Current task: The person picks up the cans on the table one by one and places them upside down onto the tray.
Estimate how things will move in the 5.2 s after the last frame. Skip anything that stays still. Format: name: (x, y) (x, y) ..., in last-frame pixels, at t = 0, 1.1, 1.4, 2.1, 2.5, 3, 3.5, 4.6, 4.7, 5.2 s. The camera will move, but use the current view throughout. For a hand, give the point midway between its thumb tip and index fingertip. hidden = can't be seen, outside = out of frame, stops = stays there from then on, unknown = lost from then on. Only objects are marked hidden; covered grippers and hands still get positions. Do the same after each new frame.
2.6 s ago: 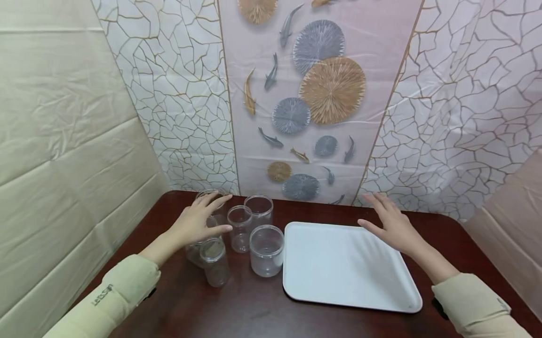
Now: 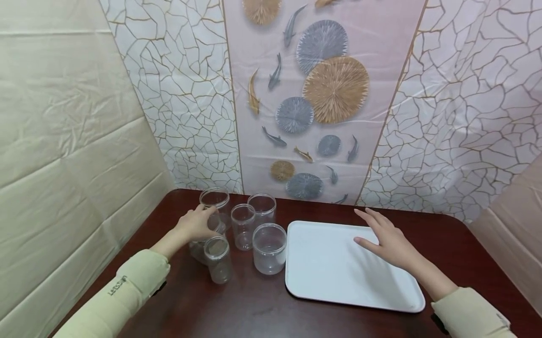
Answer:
square clear plastic jar with label: (202, 243) (199, 241) (196, 239) (194, 220) (195, 214) (197, 203) (199, 199) (235, 206) (237, 207) (247, 209)
left hand: (226, 223) (222, 219) (218, 220) (204, 206) (201, 201) (193, 192) (193, 188) (226, 195) (229, 195) (237, 198)
right hand: (359, 224) (359, 223) (359, 224) (366, 223) (366, 221) (372, 217) (379, 208) (380, 202) (378, 202) (370, 201)

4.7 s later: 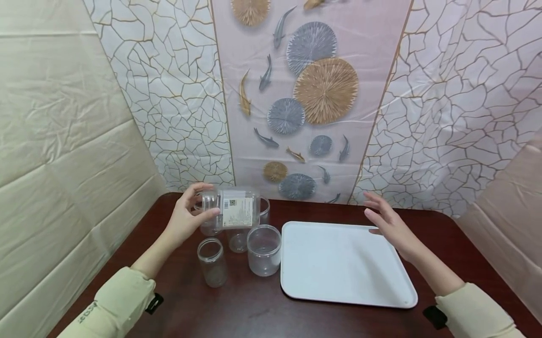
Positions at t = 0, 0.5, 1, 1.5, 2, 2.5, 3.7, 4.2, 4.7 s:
square clear plastic jar with label: (230, 209) (241, 211) (250, 212) (264, 214) (278, 215) (295, 221) (312, 228) (310, 231) (309, 233)
left hand: (222, 198) (230, 200) (240, 201) (252, 203) (266, 205) (283, 209) (300, 216) (299, 222) (297, 227)
right hand: (370, 201) (362, 200) (350, 200) (345, 201) (338, 200) (338, 200) (330, 214) (329, 218) (328, 219)

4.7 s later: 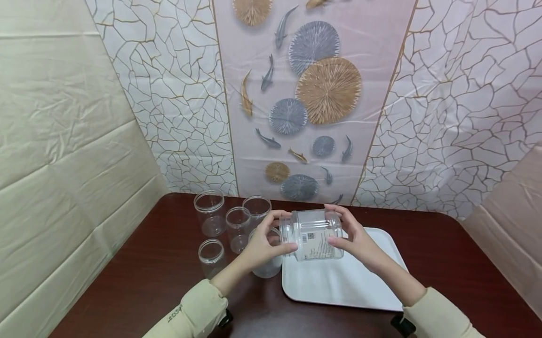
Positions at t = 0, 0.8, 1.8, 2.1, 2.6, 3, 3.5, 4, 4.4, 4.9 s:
square clear plastic jar with label: (311, 235) (311, 238) (321, 238) (328, 239) (339, 240) (351, 242) (365, 241) (376, 240) (379, 236) (379, 233)
left hand: (299, 228) (291, 235) (267, 236) (259, 234) (245, 232) (233, 233) (223, 237) (217, 238) (214, 239) (213, 241)
right hand: (330, 220) (329, 223) (334, 223) (337, 225) (342, 229) (352, 231) (363, 230) (374, 229) (375, 226) (376, 223)

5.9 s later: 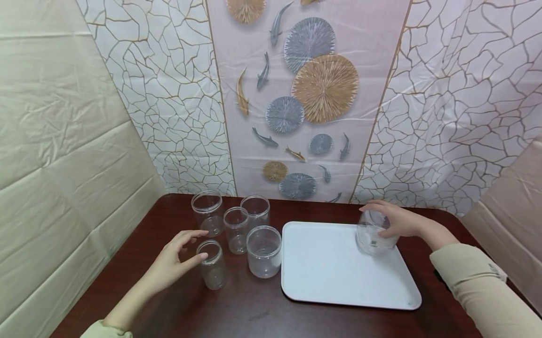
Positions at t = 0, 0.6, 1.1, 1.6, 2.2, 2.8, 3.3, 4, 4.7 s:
left hand: (214, 243) (215, 244) (215, 244) (218, 245) (229, 246) (238, 238) (240, 238) (236, 257) (228, 268)
right hand: (373, 223) (374, 224) (372, 223) (373, 220) (366, 219) (361, 224) (360, 225) (361, 228) (360, 230)

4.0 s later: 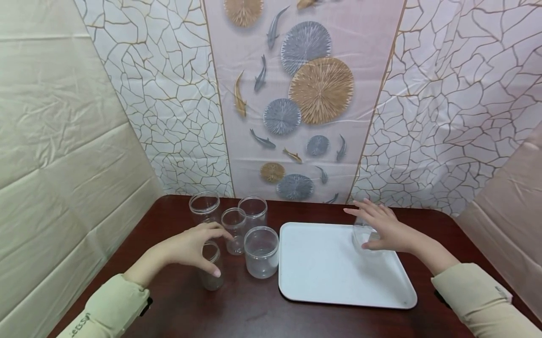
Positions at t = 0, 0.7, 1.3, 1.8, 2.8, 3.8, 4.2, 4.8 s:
slim clear plastic cylindrical jar: (210, 266) (210, 266) (211, 266) (210, 266) (214, 258) (222, 227) (233, 220) (243, 213)
left hand: (233, 256) (226, 268) (219, 267) (217, 267) (217, 255) (224, 228) (232, 220) (242, 213)
right hand: (357, 228) (356, 230) (355, 231) (354, 231) (349, 230) (347, 213) (350, 205) (348, 200)

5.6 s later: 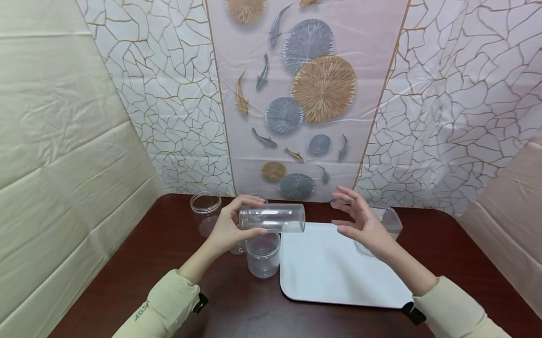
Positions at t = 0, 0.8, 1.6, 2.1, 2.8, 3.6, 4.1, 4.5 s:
slim clear plastic cylindrical jar: (273, 218) (298, 225) (309, 227) (308, 227) (308, 227) (320, 229) (326, 231) (335, 233)
left hand: (270, 217) (294, 225) (304, 227) (304, 227) (296, 229) (276, 230) (264, 228) (254, 228)
right hand: (341, 206) (332, 210) (323, 218) (322, 224) (323, 222) (335, 217) (338, 220) (340, 224)

